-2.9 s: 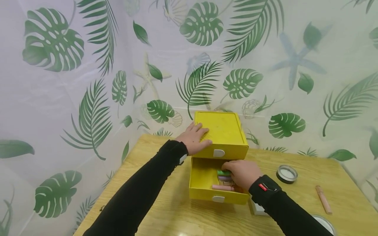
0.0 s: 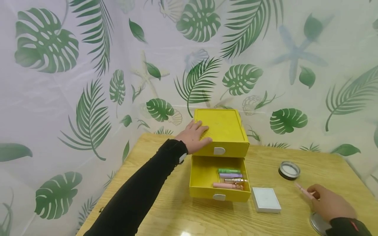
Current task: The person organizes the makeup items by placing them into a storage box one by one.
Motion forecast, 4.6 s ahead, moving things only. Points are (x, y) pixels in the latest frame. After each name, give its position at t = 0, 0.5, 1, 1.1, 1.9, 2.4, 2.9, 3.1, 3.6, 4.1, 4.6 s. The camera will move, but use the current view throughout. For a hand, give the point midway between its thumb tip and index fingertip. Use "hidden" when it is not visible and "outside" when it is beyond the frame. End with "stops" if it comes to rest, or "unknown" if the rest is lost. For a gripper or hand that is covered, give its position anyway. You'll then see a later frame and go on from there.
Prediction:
pink lip gloss tube: (307, 193) (262, 173) (225, 181) (225, 182) (226, 179) (226, 179) (226, 179) (226, 179) hidden hidden hidden
yellow drawer for lipsticks: (219, 182) (219, 182) (219, 182) (219, 182) (219, 182) (219, 182) (218, 182) (219, 175) (218, 168) (218, 163) (217, 162)
right hand: (304, 189) (265, 171) (234, 175) (233, 176) (232, 171) (224, 199) (220, 194) (220, 186) (221, 171) (221, 164) (221, 173)

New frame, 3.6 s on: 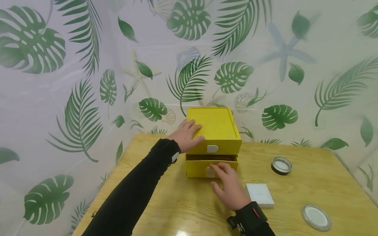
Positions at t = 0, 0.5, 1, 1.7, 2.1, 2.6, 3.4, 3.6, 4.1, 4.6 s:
yellow drawer for compacts: hidden (209, 173) (209, 173) (209, 174) (210, 179) (211, 189) stops
white square compact: (260, 195) (260, 195) (260, 195) (260, 195) (260, 195) (260, 195) (256, 196) (255, 194) (252, 195) (224, 185)
right hand: (215, 168) (215, 162) (215, 171) (211, 176) (210, 185) (211, 204) (251, 183) (250, 186) (253, 188) (230, 180)

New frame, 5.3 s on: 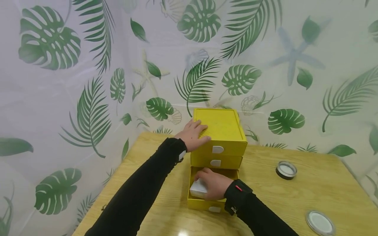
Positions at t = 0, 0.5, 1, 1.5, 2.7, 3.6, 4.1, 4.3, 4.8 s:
round black jar with clear lid: (286, 170) (286, 170) (286, 170) (281, 171) (271, 183) (254, 195) (244, 186) (236, 185) (224, 185)
right hand: (205, 183) (204, 185) (221, 176) (270, 161) (266, 174) (250, 184) (242, 177) (235, 178) (224, 181)

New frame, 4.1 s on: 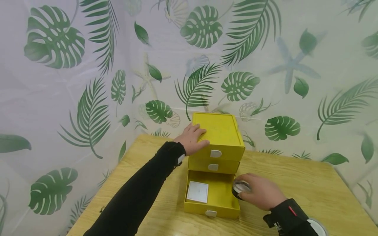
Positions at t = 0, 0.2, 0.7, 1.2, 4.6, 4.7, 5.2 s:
round black jar with clear lid: (242, 189) (234, 189) (222, 189) (219, 190) (212, 181) stops
round clear compact with white powder: (318, 227) (318, 227) (318, 227) (318, 227) hidden (281, 213) (240, 196)
right hand: (239, 181) (232, 182) (221, 185) (220, 186) unknown

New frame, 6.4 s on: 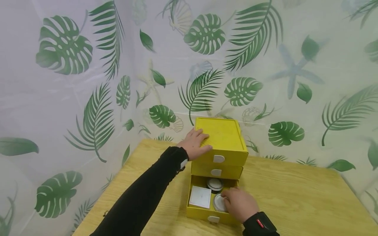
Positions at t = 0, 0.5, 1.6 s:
yellow drawer for compacts: (214, 201) (214, 199) (214, 184)
right hand: (226, 193) (214, 219) (215, 186)

